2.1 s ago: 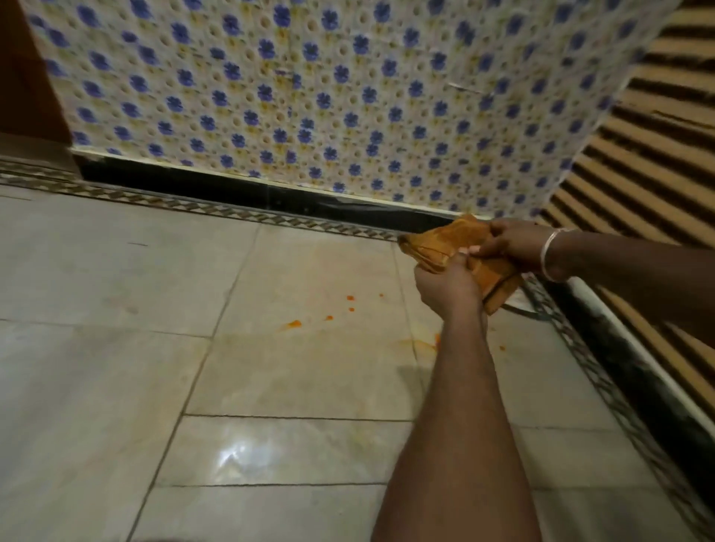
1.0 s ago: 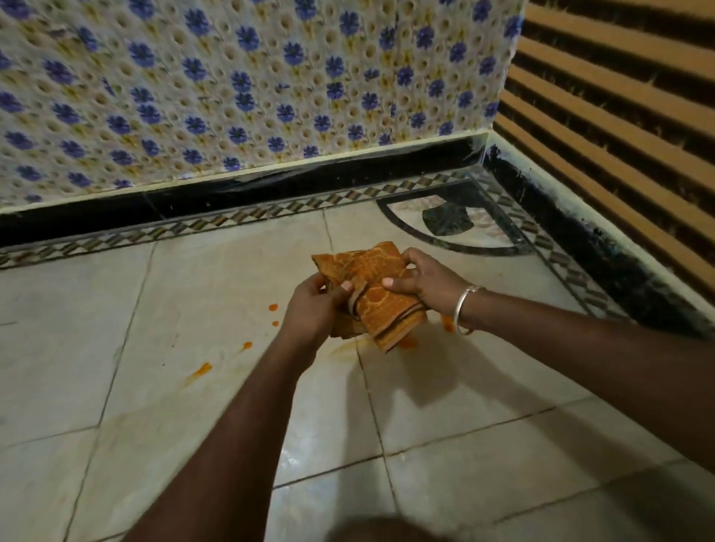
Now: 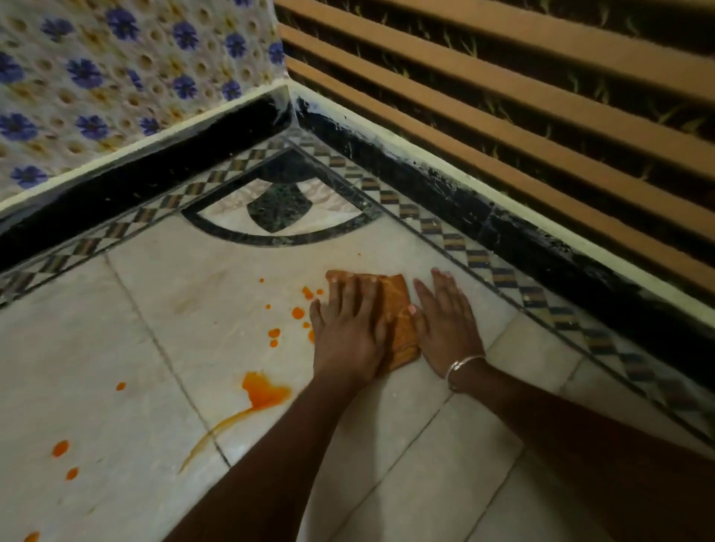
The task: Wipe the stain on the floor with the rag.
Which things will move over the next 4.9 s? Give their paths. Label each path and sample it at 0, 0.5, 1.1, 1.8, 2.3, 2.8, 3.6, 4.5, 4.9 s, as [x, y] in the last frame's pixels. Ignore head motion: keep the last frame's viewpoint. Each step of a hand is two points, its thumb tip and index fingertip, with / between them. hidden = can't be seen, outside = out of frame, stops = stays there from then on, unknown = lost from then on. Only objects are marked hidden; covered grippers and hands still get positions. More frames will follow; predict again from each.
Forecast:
orange patterned rag: [378, 317] [351, 277] [339, 296] [349, 402] [354, 367] [460, 321] [402, 271] [426, 287] [325, 266]
left hand: [390, 314]/[374, 278] [369, 280]/[349, 248] [373, 306]/[342, 267] [359, 402]/[350, 395] [273, 309]/[353, 321] [435, 294]/[426, 279] [440, 261]/[411, 230] [470, 288]/[447, 247] [358, 253]/[332, 230]
right hand: [414, 306]/[418, 279] [413, 309]/[433, 276] [412, 313]/[425, 279] [414, 315]/[412, 292] [370, 330]/[370, 312] [479, 304]/[493, 297] [508, 311]/[531, 284] [482, 320]/[495, 283] [476, 327]/[483, 289]

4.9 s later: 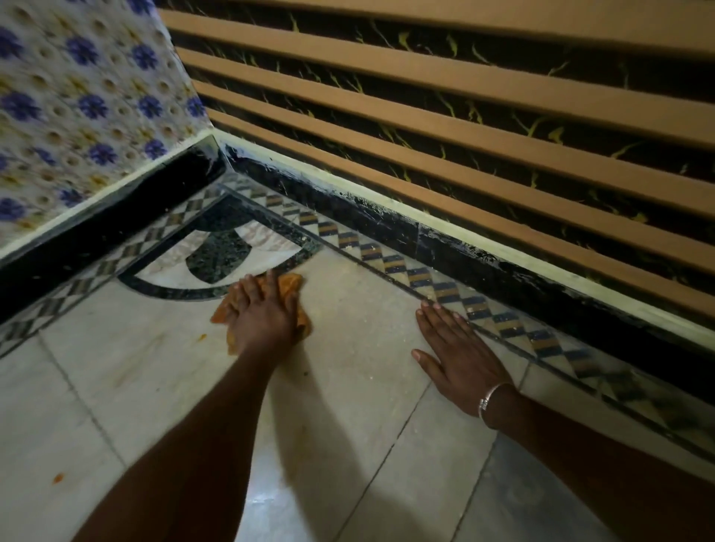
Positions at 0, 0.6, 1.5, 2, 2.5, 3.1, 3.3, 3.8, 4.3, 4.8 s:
orange patterned rag: [264, 311] [250, 372] [138, 363] [186, 338] [200, 371] [197, 491] [251, 443] [193, 519] [312, 485] outside
left hand: [294, 292]/[268, 272] [227, 347]/[256, 350] [176, 341]/[145, 324] [222, 321]/[196, 299] [244, 344]/[204, 325] [222, 494]/[204, 458] [236, 456]/[246, 441] [181, 492]/[129, 472] [338, 478]/[307, 430] outside/[75, 537]
right hand: [417, 350]/[421, 308] [331, 355]/[330, 315] [274, 337]/[278, 299] [276, 337]/[279, 300] [274, 337]/[278, 301] [283, 327]/[288, 312] [277, 324]/[288, 322] [282, 351]/[281, 341] [273, 354]/[278, 341] [176, 418]/[174, 406]

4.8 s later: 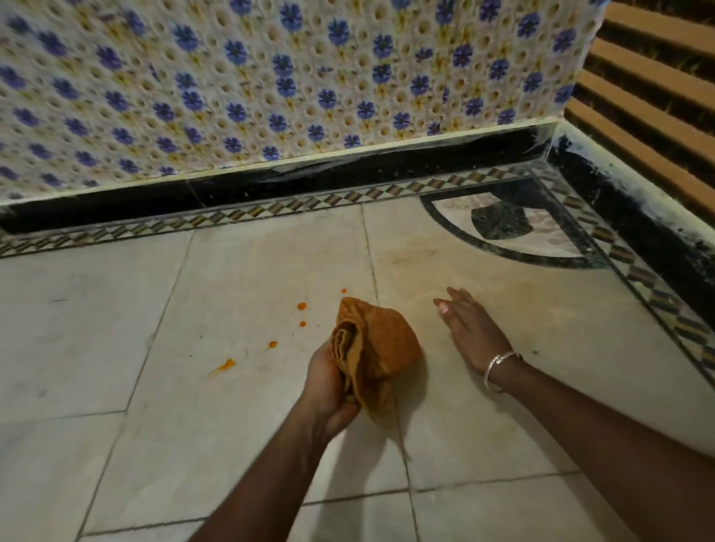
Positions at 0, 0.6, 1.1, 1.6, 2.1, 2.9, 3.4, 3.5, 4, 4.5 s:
orange patterned rag: [374, 352] [332, 298] [316, 330] [293, 328] [338, 319] [306, 283] [355, 321] [354, 312] [346, 309] [321, 298]
left hand: [350, 328]/[386, 324] [363, 303]/[355, 274] [349, 327]/[329, 301] [321, 323]/[303, 300] [339, 304]/[340, 295] [284, 172]/[298, 191] [341, 285]/[312, 259] [339, 278]/[319, 278] [331, 305]/[330, 265] [292, 280]/[299, 270]
right hand: [441, 308]/[434, 300] [389, 313]/[399, 284] [392, 314]/[405, 286] [397, 314]/[405, 286] [400, 308]/[403, 285] [315, 264]/[305, 233] [361, 279]/[366, 252] [357, 277]/[362, 251] [360, 317]/[366, 249] [340, 283]/[341, 279]

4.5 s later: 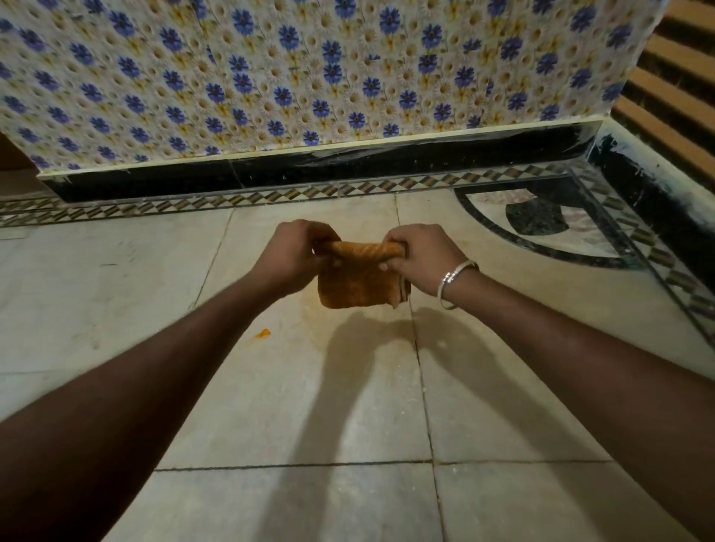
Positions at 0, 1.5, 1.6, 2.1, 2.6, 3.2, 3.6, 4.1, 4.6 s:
orange patterned rag: [362, 275] [357, 334] [355, 307] [261, 376] [222, 346] [284, 344] [215, 310] [219, 292] [210, 363]
left hand: [335, 255]/[343, 246] [400, 342]/[389, 308] [388, 313]/[383, 284] [308, 367]/[278, 341] [260, 333]/[237, 314] [256, 306]/[276, 312] [165, 287]/[198, 286] [253, 291]/[234, 275] [251, 349]/[212, 338]
right hand: [381, 262]/[382, 258] [401, 306]/[408, 280] [404, 306]/[408, 282] [370, 331]/[376, 304] [371, 337]/[376, 309] [340, 299]/[336, 276] [284, 290]/[289, 275] [286, 312]/[293, 285] [288, 315]/[294, 288]

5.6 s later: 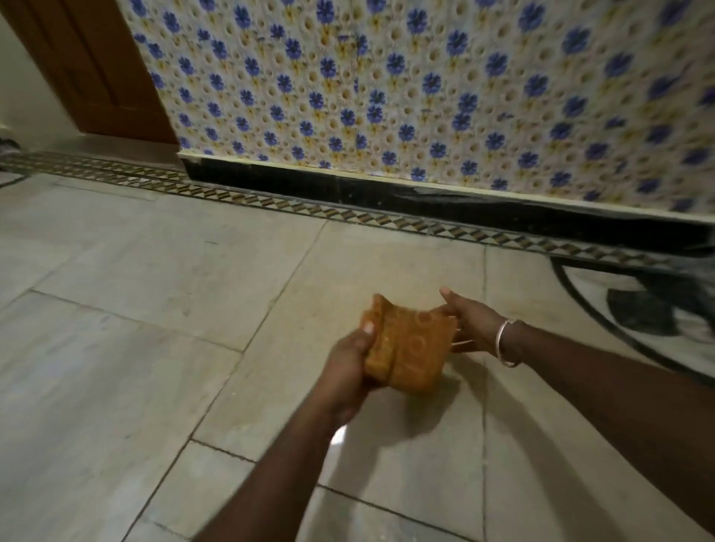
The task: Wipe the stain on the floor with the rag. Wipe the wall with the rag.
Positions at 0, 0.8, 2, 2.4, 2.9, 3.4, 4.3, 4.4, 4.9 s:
orange patterned rag: [408, 344] [512, 174] hidden hidden hidden hidden outside outside outside
left hand: [375, 321]/[395, 328] [476, 168]/[469, 164] unknown
right hand: [441, 287]/[427, 318] [528, 159]/[537, 149] unknown

